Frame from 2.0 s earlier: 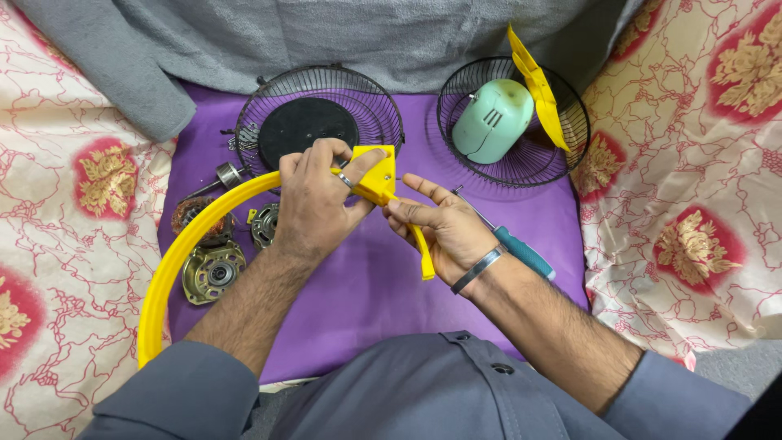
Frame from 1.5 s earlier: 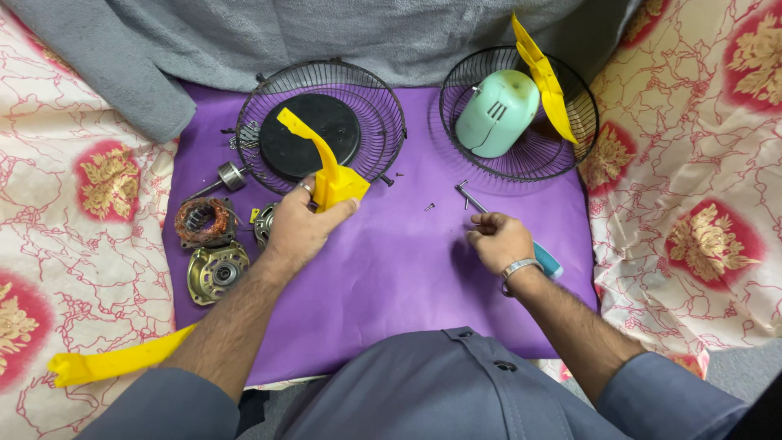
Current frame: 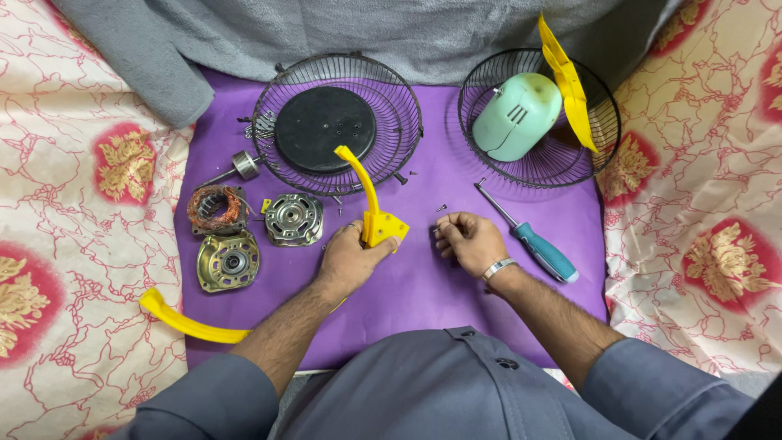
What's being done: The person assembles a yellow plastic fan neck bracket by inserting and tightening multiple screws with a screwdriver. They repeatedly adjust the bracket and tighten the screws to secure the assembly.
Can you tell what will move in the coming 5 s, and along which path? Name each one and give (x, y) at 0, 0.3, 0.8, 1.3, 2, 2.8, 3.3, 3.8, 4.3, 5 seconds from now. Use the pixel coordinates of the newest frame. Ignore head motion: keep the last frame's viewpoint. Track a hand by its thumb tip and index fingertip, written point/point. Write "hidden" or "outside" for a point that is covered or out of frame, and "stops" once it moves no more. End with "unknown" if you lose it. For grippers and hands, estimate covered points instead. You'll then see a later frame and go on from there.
yellow curved plastic fan bracket: (382, 229) (395, 235) (416, 245) (423, 247) (423, 247) (423, 230) (416, 222) stops
silver bolt: (433, 227) (431, 237) (438, 244) (451, 243) (446, 242) hidden hidden hidden hidden hidden
left hand: (394, 244)/(381, 235) (402, 249)/(383, 234) (412, 260)/(407, 246) (333, 256)/(330, 234) (370, 239)/(372, 228) (402, 215)/(410, 208) (394, 202)/(404, 198) (398, 211)/(408, 200) (403, 215)/(412, 218) (404, 219)/(411, 209)
right hand: (443, 225)/(438, 227) (441, 233)/(434, 234) (442, 243)/(441, 242) (456, 245)/(453, 240) (452, 240)/(452, 241) (448, 226)/(449, 230) (440, 214)/(440, 215) (441, 219)/(437, 215) (437, 225)/(435, 232) (437, 225)/(435, 225)

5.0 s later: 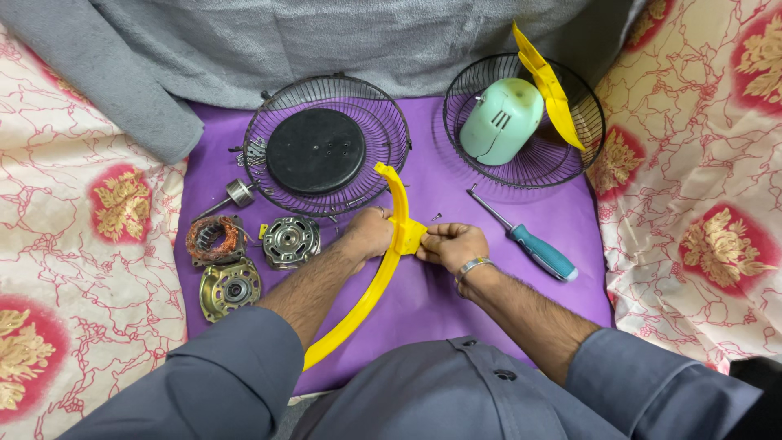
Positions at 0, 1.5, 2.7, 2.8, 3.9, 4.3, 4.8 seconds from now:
yellow curved plastic fan bracket: (407, 236) (404, 236) (395, 244) (395, 244) (383, 225) (397, 231) (402, 224)
left hand: (394, 230)/(400, 219) (383, 233)/(394, 219) (379, 253)/(384, 230) (379, 252)/(384, 230) (374, 233)/(376, 209) (381, 226)/(392, 213) (377, 214)/(373, 208)
right hand: (427, 233)/(425, 232) (430, 230)/(422, 233) (422, 233)/(409, 242) (419, 236)/(407, 243) (402, 236)/(407, 223) (393, 230)/(401, 227) (407, 237)/(403, 221)

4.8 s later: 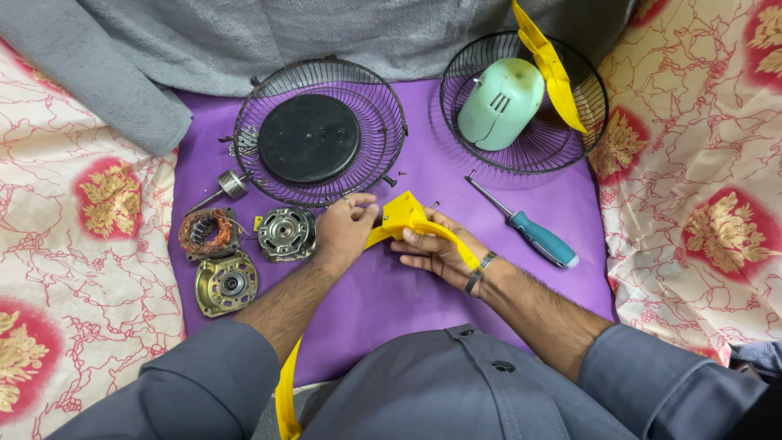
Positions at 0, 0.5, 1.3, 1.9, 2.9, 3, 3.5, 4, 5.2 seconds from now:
yellow curved plastic fan bracket: (402, 218) (395, 219) (399, 220) (397, 227) (397, 223) (405, 211) (393, 213) (390, 214) (355, 176)
teal-handled screwdriver: (524, 225) (514, 217) (516, 175) (435, 173) (434, 123) (412, 175) (464, 205) (456, 234) (465, 235)
left hand: (376, 207)/(373, 200) (393, 205)/(373, 217) (391, 202)/(374, 218) (391, 209)/(375, 223) (395, 205)/(380, 214) (398, 198)/(383, 211) (383, 215)/(367, 215) (356, 226)/(362, 215) (378, 205)/(387, 195)
right hand: (408, 231)/(403, 214) (498, 225)/(516, 198) (518, 179)/(532, 145) (430, 166)/(459, 120) (435, 128)/(480, 57) (420, 164)/(445, 110) (484, 223)/(466, 193) (463, 254)/(465, 214) (467, 254)/(479, 226)

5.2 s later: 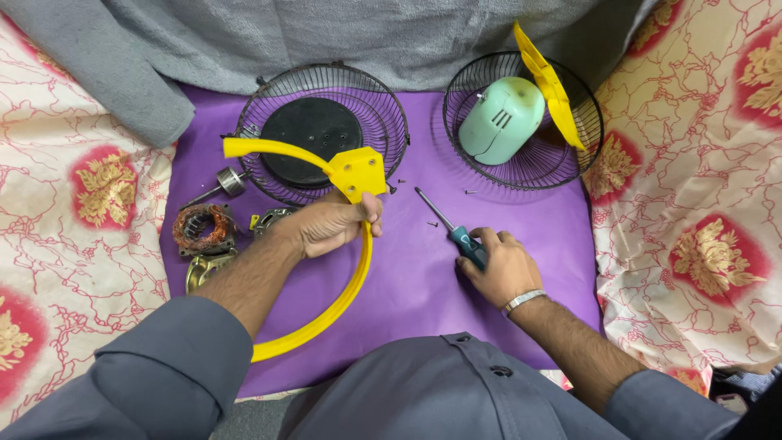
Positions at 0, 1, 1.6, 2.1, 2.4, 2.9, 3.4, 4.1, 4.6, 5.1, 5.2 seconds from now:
yellow curved plastic fan bracket: (357, 175) (279, 203) (298, 216) (304, 208) (303, 210) (347, 226) (373, 231) (381, 228) (381, 220) (381, 223) (383, 230)
teal-handled screwdriver: (462, 238) (395, 199) stops
long silver screw: hidden hidden hidden hidden hidden (401, 205) (389, 218) hidden hidden hidden hidden
left hand: (378, 205)/(387, 196) (315, 221)/(301, 223) (317, 232)/(303, 215) (319, 225)/(315, 221) (318, 227)/(314, 225) (323, 236)/(320, 229) (342, 226)/(345, 228) (349, 231)/(351, 228) (350, 218)/(349, 219) (350, 225)/(351, 222) (352, 228)/(351, 224)
right hand: (461, 260)/(474, 233) (369, 218)/(367, 205) (338, 211)/(341, 198) (338, 202)/(333, 180) (360, 212)/(347, 203) (399, 192)/(400, 185) (398, 223)/(400, 212) (398, 217)/(402, 213) (390, 215)/(400, 212) stops

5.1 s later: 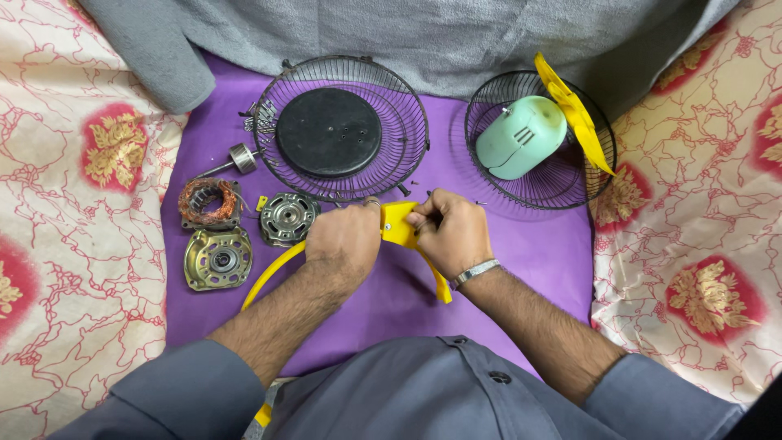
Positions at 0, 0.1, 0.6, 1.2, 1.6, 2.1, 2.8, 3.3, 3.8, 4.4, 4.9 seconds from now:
yellow curved plastic fan bracket: (397, 225) (398, 232) (404, 230) (395, 227) (388, 218) (349, 179) (371, 196) (376, 208) (377, 212) (357, 221) (351, 223)
long silver screw: hidden hidden hidden (424, 214) (408, 204) (385, 189) hidden hidden hidden (386, 223) (386, 223)
left hand: (367, 224)/(367, 220) (368, 227)/(367, 222) (374, 224)/(373, 224) (361, 239)/(365, 231) (375, 251)/(374, 223) (359, 193)/(379, 216) (392, 220)/(373, 229) (397, 230)/(372, 242) (397, 232)/(388, 229) (372, 256)/(335, 208) (347, 247)/(334, 198)
right hand: (415, 217)/(424, 218) (412, 217)/(421, 217) (423, 220)/(433, 218) (443, 203)/(442, 192) (427, 211)/(415, 204) (398, 189)/(390, 188) (404, 190)/(402, 197) (405, 198)/(403, 204) (409, 208)/(406, 209) (408, 226)/(408, 222) (384, 221)/(385, 220)

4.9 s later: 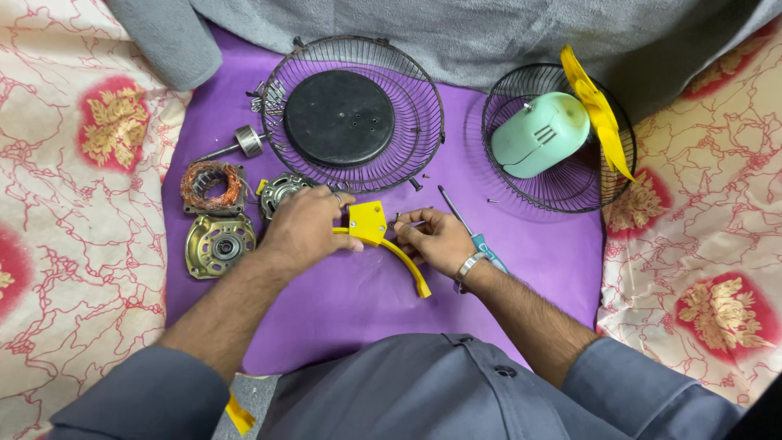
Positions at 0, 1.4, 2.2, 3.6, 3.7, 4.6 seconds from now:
teal-handled screwdriver: (478, 243) (478, 243) (478, 243) hidden hidden (430, 241)
left hand: (360, 250)/(350, 198) (260, 115)/(239, 109) (384, 234)/(369, 206) (387, 230)/(380, 205) (389, 229)/(382, 208) (387, 217)/(375, 211)
right hand: (400, 225)/(399, 223) (458, 190)/(463, 189) (408, 216)/(402, 204) (404, 217)/(416, 184) (432, 215)/(448, 190) (419, 253)/(432, 227)

